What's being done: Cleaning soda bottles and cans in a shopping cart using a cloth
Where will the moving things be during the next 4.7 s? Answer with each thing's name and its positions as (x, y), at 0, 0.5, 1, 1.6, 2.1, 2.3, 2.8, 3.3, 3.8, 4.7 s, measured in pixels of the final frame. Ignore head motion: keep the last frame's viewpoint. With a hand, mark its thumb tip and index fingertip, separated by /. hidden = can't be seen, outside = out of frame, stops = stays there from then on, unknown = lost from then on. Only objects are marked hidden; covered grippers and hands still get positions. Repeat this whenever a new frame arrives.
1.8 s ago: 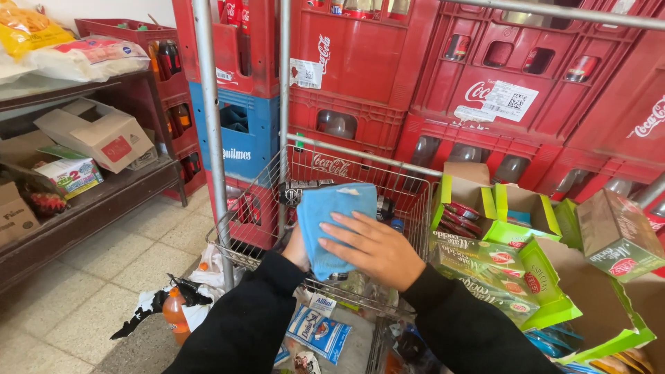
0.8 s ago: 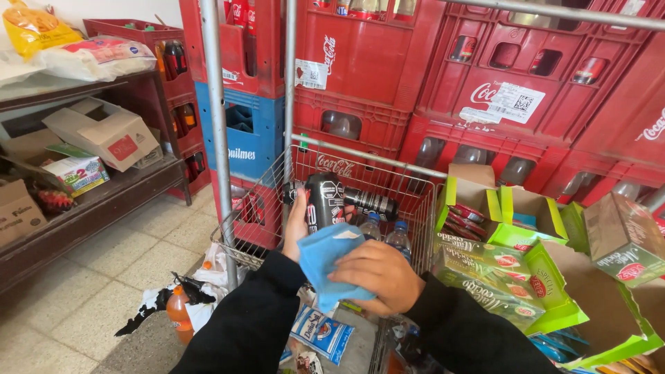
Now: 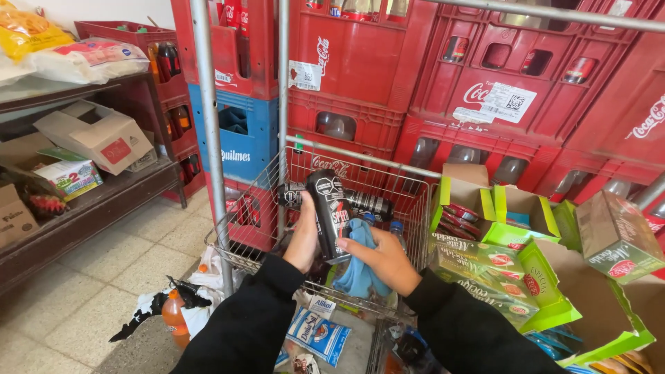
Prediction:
black Speed energy drink can: (330, 216) (326, 206) (342, 192) (343, 216) (345, 239) (348, 225) (354, 192) (351, 230) (349, 186) (352, 225)
blue cleaning cloth: (359, 265) (371, 237) (339, 219) (352, 207) (370, 196) (347, 213) (338, 233) (377, 191) (335, 235) (399, 199)
left hand: (303, 190)/(322, 196) (306, 198)/(312, 200) (329, 203)/(349, 204) (339, 207)/(349, 198) (340, 207)/(352, 199) (335, 209)/(345, 197) (338, 209)/(344, 194) (329, 213)/(340, 206) (334, 205)/(342, 193) (327, 211)/(339, 207)
right hand: (332, 244)/(350, 256) (378, 194)/(378, 203) (353, 247)/(334, 235) (351, 241)/(331, 228) (373, 222)/(359, 203) (348, 252)/(330, 234) (340, 265)/(317, 258) (392, 209)/(384, 178) (339, 270)/(315, 264) (418, 186)/(416, 178)

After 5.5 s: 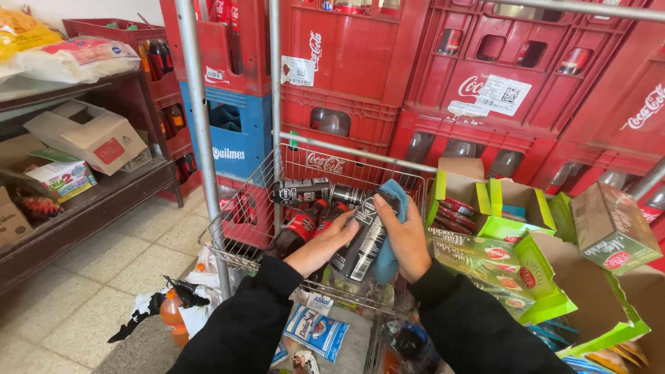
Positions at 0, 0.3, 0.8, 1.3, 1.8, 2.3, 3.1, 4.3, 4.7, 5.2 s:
black Speed energy drink can: (365, 237) (356, 235) (346, 221) (341, 183) (336, 251) (334, 244) (336, 244) (331, 206) (361, 226) (345, 229)
blue cleaning cloth: (391, 229) (384, 233) (372, 201) (327, 234) (356, 199) (357, 194) (360, 194) (408, 197) (398, 199) (366, 200)
left hand: (359, 226)/(354, 212) (359, 231)/(350, 202) (323, 212)/(332, 205) (328, 204)/(344, 194) (336, 207)/(349, 200) (327, 206)/(341, 198) (340, 213)/(353, 201) (334, 222)/(316, 191) (376, 255)/(361, 202) (372, 247)/(353, 199)
right hand: (374, 197)/(377, 195) (375, 190)/(374, 201) (378, 203)/(368, 178) (325, 283)/(297, 277) (350, 234)/(333, 216) (359, 232)/(339, 213) (366, 225)/(345, 207) (447, 178)/(434, 183) (418, 183)/(399, 186) (374, 223)/(362, 210)

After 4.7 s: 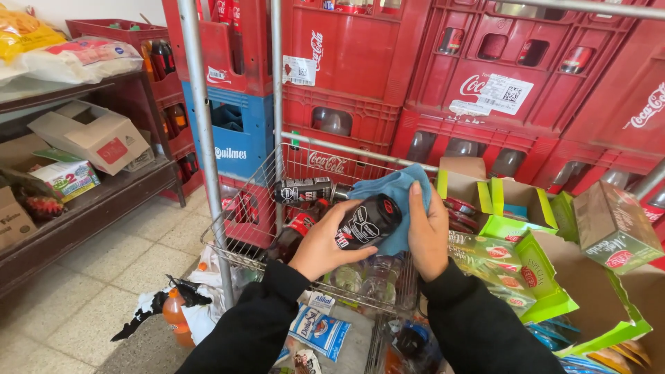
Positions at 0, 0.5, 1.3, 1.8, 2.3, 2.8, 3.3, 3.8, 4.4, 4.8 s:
black Speed energy drink can: (364, 224) (347, 227) (347, 208) (360, 232) (339, 205) (361, 218) (344, 224) (345, 204) (370, 231) (358, 227)
blue cleaning cloth: (400, 197) (369, 198) (391, 210) (384, 206) (368, 200) (399, 214) (369, 200) (381, 215) (411, 210) (388, 211)
left hand: (378, 253)/(364, 200) (375, 245)/(355, 198) (368, 228)/(337, 183) (377, 253)/(363, 205) (363, 224)/(333, 181) (376, 247)/(356, 192) (370, 246)/(352, 197) (365, 225)/(332, 182) (382, 260)/(372, 204) (376, 253)/(363, 198)
right hand: (420, 181)/(401, 184) (377, 221)/(364, 208) (410, 197)/(388, 191) (399, 211)/(386, 206) (386, 217)/(372, 202) (419, 194)/(403, 186) (381, 226)/(368, 213) (401, 216)/(384, 201) (431, 202)/(413, 197) (409, 219)/(396, 211)

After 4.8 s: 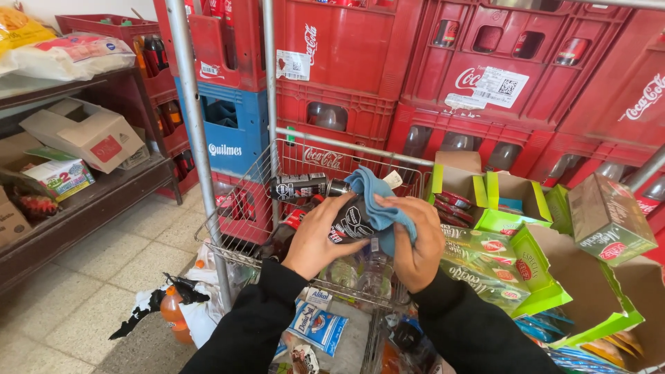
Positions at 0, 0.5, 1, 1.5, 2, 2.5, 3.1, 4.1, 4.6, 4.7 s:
black Speed energy drink can: (350, 222) (346, 216) (348, 219) (357, 221) (352, 218) (347, 213) (359, 227) (362, 247) (352, 234) (354, 233)
blue cleaning cloth: (379, 206) (389, 210) (382, 209) (395, 211) (392, 210) (408, 217) (381, 259) (395, 272) (392, 225) (387, 228)
left hand: (369, 248)/(355, 193) (367, 239)/(347, 187) (369, 244)/(354, 188) (370, 247)/(356, 192) (370, 245)/(349, 190) (361, 239)/(337, 198) (352, 229)/(352, 193) (358, 265)/(379, 231) (366, 257)/(355, 212) (364, 255)/(351, 210)
right hand: (401, 214)/(388, 206) (411, 208)/(400, 202) (400, 217)/(391, 210) (413, 204)/(402, 198) (407, 201)/(398, 197) (440, 184)/(428, 186) (362, 207)/(367, 204) (371, 203)/(352, 220) (415, 194)/(411, 188) (403, 198)/(402, 198)

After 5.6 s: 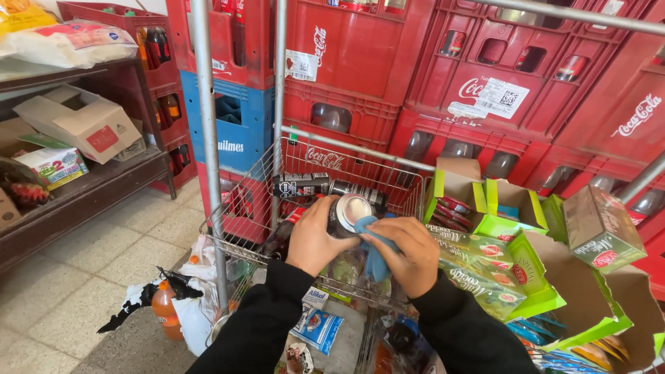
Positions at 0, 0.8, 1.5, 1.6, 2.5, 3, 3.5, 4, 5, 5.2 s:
black Speed energy drink can: (347, 217) (351, 232) (346, 218) (348, 220) (353, 226) (343, 215) (358, 235) (359, 235) (350, 227) (351, 225)
blue cleaning cloth: (375, 249) (372, 243) (377, 249) (379, 249) (368, 245) (374, 252) (387, 244) (397, 235) (370, 223) (375, 224)
left hand: (361, 241)/(340, 200) (357, 251)/(353, 211) (359, 243)/(339, 203) (361, 244)/(340, 204) (353, 248)/(347, 208) (359, 239)/(337, 201) (364, 260)/(356, 214) (366, 260)/(354, 214) (358, 248)/(341, 210) (362, 245)/(341, 209)
right hand: (363, 234)/(365, 227) (362, 235)/(363, 227) (374, 224)/(375, 220) (377, 220)/(376, 217) (360, 244)/(357, 238) (367, 229)/(371, 224) (388, 214)/(386, 209) (410, 210)/(414, 194) (375, 234)/(370, 226) (379, 228)/(375, 221)

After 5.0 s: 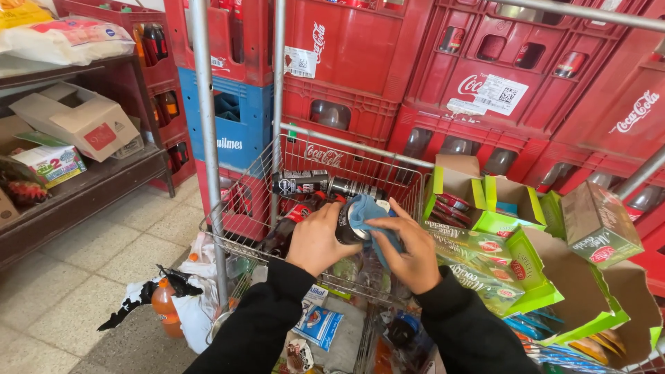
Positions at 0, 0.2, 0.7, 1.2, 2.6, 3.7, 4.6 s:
black Speed energy drink can: (350, 224) (351, 222) (352, 226) (353, 227) (368, 234) (346, 211) (280, 190)
blue cleaning cloth: (371, 220) (375, 221) (373, 222) (377, 228) (387, 276) (382, 285) (385, 284)
left hand: (359, 245)/(342, 207) (362, 243)/(341, 207) (359, 247)/(345, 208) (362, 247)/(346, 210) (354, 249)/(372, 211) (352, 185)/(338, 189) (296, 208)/(270, 180)
right hand: (376, 232)/(370, 223) (380, 225)/(376, 218) (376, 231)/(372, 233) (383, 223)/(382, 232) (357, 242)/(360, 233) (354, 252)/(354, 223) (366, 239)/(357, 248)

